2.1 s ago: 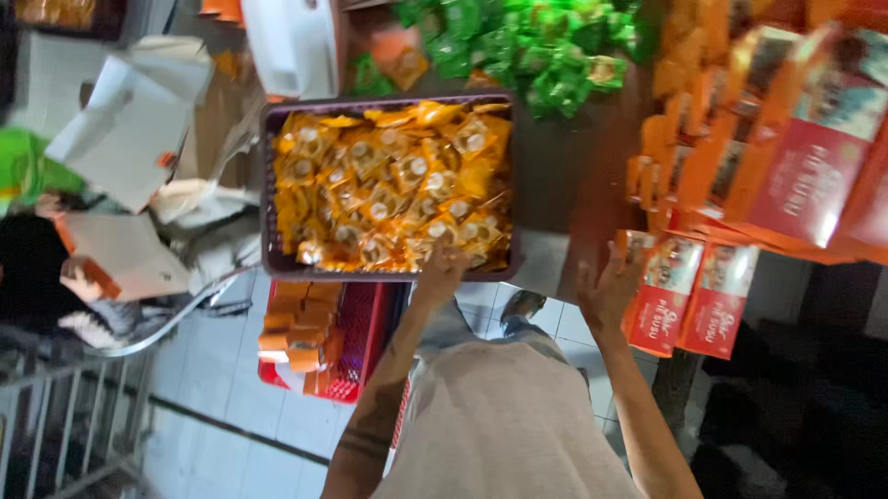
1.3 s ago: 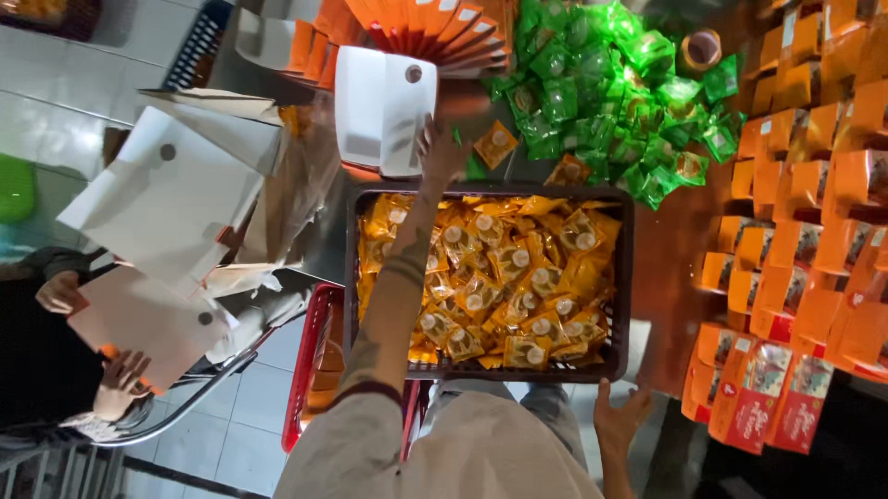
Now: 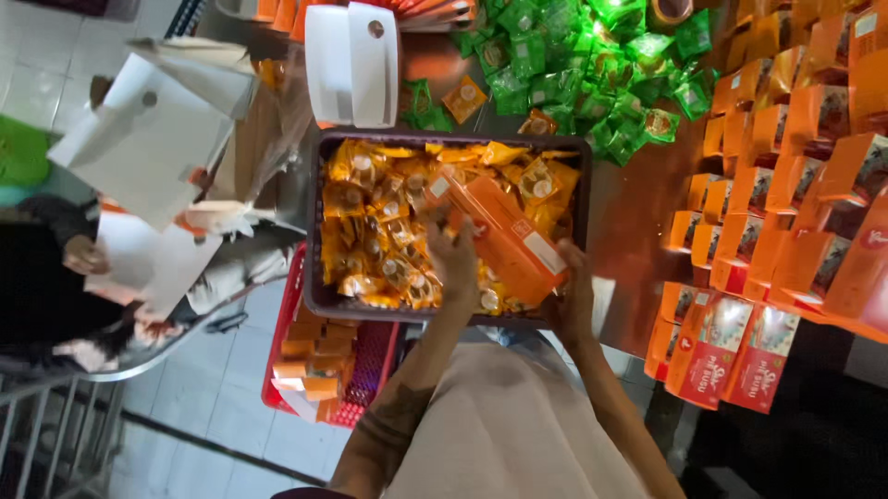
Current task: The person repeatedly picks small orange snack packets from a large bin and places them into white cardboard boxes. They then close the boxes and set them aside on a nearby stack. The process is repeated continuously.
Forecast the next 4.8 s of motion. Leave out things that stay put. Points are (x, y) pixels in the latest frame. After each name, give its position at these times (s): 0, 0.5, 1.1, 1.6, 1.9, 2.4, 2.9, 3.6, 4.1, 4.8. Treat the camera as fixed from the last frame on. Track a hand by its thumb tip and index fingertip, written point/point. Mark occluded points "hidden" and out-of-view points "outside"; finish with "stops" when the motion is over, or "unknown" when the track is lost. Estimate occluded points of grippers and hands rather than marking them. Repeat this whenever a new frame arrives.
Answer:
orange pie box with white interior: (497, 236) (515, 276) (534, 250) stops
bunch of orange snack packets: hidden hidden hidden hidden hidden (339, 240) (336, 256) (436, 245) (489, 280) (525, 303)
left hand: (473, 226)/(446, 218) (468, 303)/(442, 291) (428, 263)/(411, 253) (377, 215)/(366, 207) (380, 214)/(371, 209) (325, 215)/(346, 225) (326, 232)/(340, 230) (419, 226)/(426, 229) (432, 272)/(474, 250) (484, 320)/(475, 297)
right hand: (533, 292)/(566, 250) (571, 278)/(576, 252) (583, 254)/(618, 233) (405, 183)/(432, 175) (419, 183)/(438, 177) (351, 190)/(367, 179) (357, 163)/(363, 161) (455, 217)/(451, 215) (588, 264)/(585, 256) (527, 313)/(538, 303)

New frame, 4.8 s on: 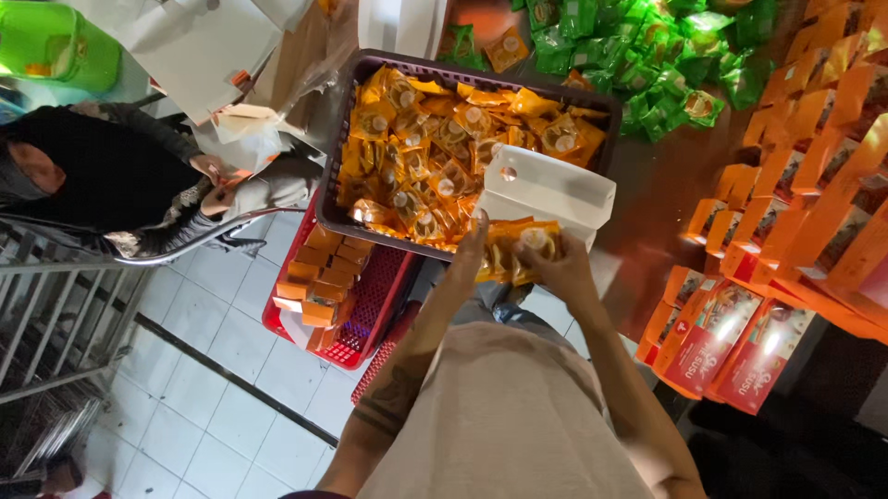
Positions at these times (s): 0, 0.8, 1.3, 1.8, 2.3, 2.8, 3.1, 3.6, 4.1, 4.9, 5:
bunch of orange snack packets: (519, 249) (483, 221) (493, 228) (493, 228) (493, 228) (493, 228) hidden hidden hidden hidden hidden
bunch of orange snack packets: hidden hidden hidden hidden (346, 199) (361, 201) (437, 178) (533, 206) (468, 237) (461, 208) (461, 201)
left hand: (477, 259)/(472, 234) (488, 207)/(483, 219) (382, 172)/(379, 165) (402, 212)/(396, 200) (337, 203)/(337, 185) (346, 200)/(351, 184) (412, 195)/(419, 194) (535, 248)/(528, 202) (454, 248)/(448, 242) (421, 198)/(453, 174) (438, 192)/(478, 189)
right hand: (517, 250)/(531, 245) (481, 218)/(503, 226) (391, 159)/(414, 148) (383, 143)/(426, 143) (372, 134)/(403, 141) (416, 142)/(442, 147) (444, 161)/(451, 160) (564, 186)/(570, 174) (474, 233)/(482, 188) (460, 218)/(480, 187) (437, 234)/(482, 155)

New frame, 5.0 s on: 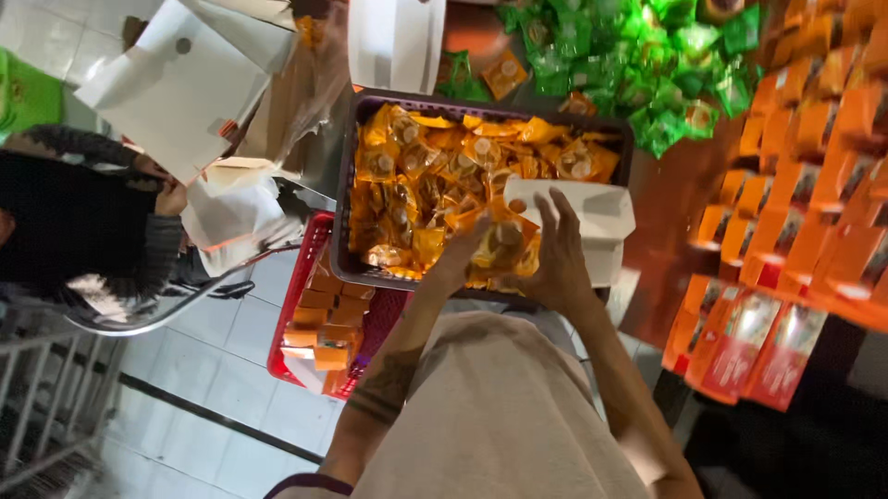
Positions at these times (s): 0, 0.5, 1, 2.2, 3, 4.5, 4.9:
bunch of orange snack packets: hidden hidden (572, 276) (579, 260) (579, 260) (579, 260) (597, 265)
bunch of orange snack packets: (502, 244) (522, 262) (524, 253) (541, 257) (541, 257) (541, 257) (562, 265)
bunch of orange snack packets: hidden hidden hidden hidden (348, 272) (530, 256) (533, 262)
left hand: (475, 234)/(516, 227) (536, 258)/(552, 270) (552, 240)/(532, 224) (456, 237)/(416, 220) (356, 265)/(357, 263) (544, 246)/(494, 243) (538, 249)/(511, 250)
right hand: (492, 288)/(536, 206) (499, 330)/(529, 251) (570, 265)/(579, 277) (475, 242)/(452, 207) (387, 214)/(404, 213) (606, 260)/(628, 250) (612, 254)/(643, 240)

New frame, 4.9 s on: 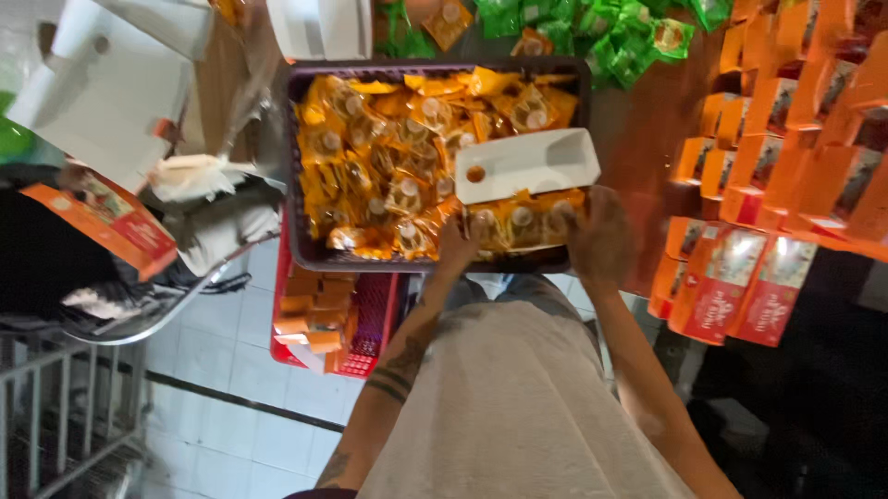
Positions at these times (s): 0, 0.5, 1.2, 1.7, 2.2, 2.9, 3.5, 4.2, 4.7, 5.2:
orange pie box with white interior: (527, 189) (517, 182) (470, 161) (561, 157) (609, 198) (612, 236) (516, 231) (602, 250) (680, 309) (681, 287)
bunch of orange snack packets: (559, 216) (558, 216) (469, 225) (549, 216) (561, 239) (580, 278) hidden hidden hidden hidden
bunch of orange snack packets: (522, 222) (512, 215) (448, 170) (541, 157) (549, 182) (562, 223) hidden hidden hidden hidden
bunch of orange snack packets: (483, 226) (459, 210) (412, 117) (535, 110) (552, 143) (582, 200) hidden hidden hidden hidden
left hand: (485, 212)/(463, 215) (452, 187)/(439, 180) (378, 145)/(443, 157) (511, 138)/(538, 168) (573, 185)/(594, 168) (552, 187)/(575, 176) (454, 162)/(480, 137) (570, 183)/(548, 157) (698, 291)/(671, 277) (709, 333)/(675, 307)
right hand: (560, 207)/(595, 186) (574, 208)/(578, 214) (491, 234)/(523, 214) (599, 265)/(601, 233) (645, 324)/(686, 254) (631, 357)/(644, 312) (527, 340)/(564, 292) (592, 357)/(656, 312) (678, 389)/(731, 324) (701, 341)/(726, 285)

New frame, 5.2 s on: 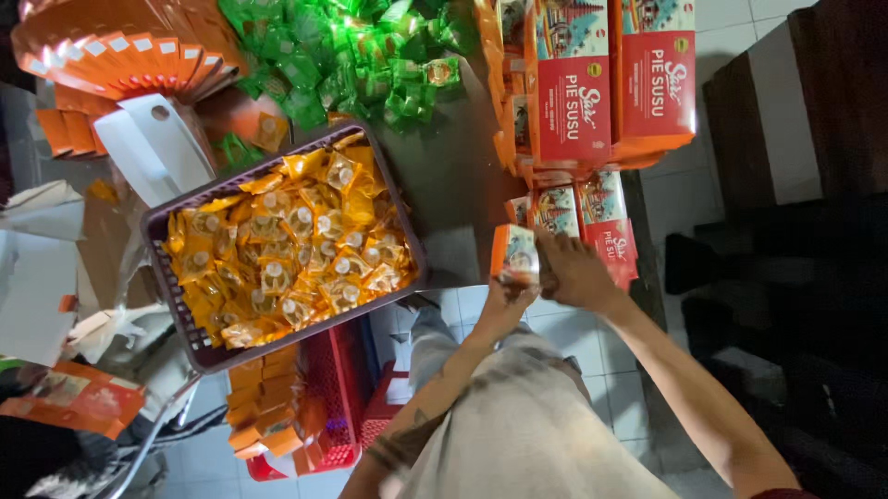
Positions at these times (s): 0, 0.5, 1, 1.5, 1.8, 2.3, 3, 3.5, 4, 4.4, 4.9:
orange pie box with white interior: (524, 258) (563, 231) (551, 241) stops
orange pie box with white interior: (155, 150) (155, 150) (155, 150) (155, 150) (129, 141) (218, 175) (363, 265) (350, 269) (361, 270) stops
left hand: (538, 288)/(516, 278) (442, 273)/(430, 272) (310, 245)/(300, 250) (199, 123)/(177, 115) (139, 136)/(134, 129) (147, 170)/(134, 169) (302, 290)/(286, 285) (280, 301)/(265, 299) (257, 246)/(245, 236) (287, 205)/(273, 187) (244, 231)/(253, 234)
right hand: (546, 298)/(539, 241) (539, 245)/(529, 198) (422, 275)/(412, 243) (399, 287)/(420, 267) (390, 288)/(408, 269) (296, 268)/(304, 206) (381, 256)/(415, 235) (314, 229)/(314, 219) (288, 209)/(288, 198) (281, 196)/(281, 185) (264, 218)/(262, 207)

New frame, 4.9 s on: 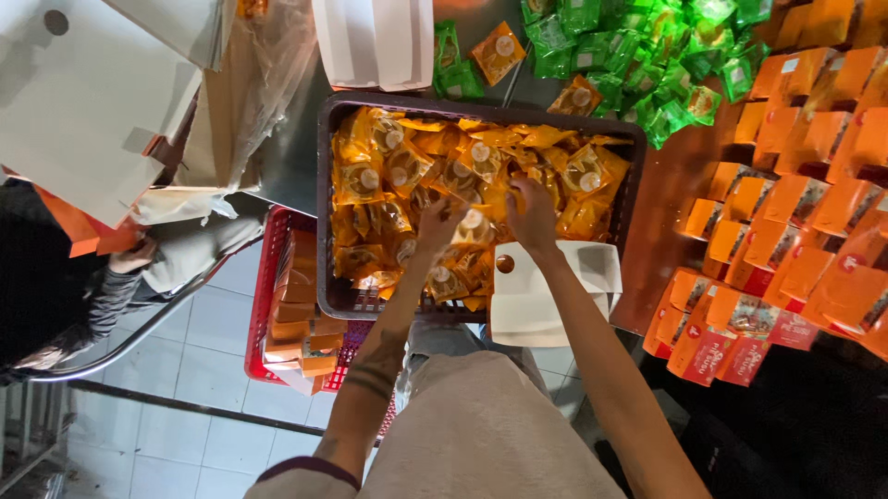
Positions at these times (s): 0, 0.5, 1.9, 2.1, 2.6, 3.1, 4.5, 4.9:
orange pie box with white interior: (555, 294) (555, 294) (555, 294) (555, 294) (555, 294) (566, 293) (570, 259) (570, 259)
bunch of orange snack packets: hidden (400, 239) (403, 246) (442, 249) (541, 269) (597, 309) (516, 296) hidden
left hand: (478, 201)/(469, 200) (396, 220)/(406, 221) (389, 248)/(384, 211) (418, 230)/(425, 214) (532, 255)/(521, 233) (571, 298)/(544, 279) (379, 173)/(351, 143) (358, 141)/(344, 117)
right hand: (503, 195)/(505, 180) (443, 197)/(446, 186) (446, 243)/(428, 248) (466, 263)/(457, 266) (589, 255)/(601, 234) (575, 310)/(585, 283) (421, 210)/(432, 205) (390, 171)/(407, 142)

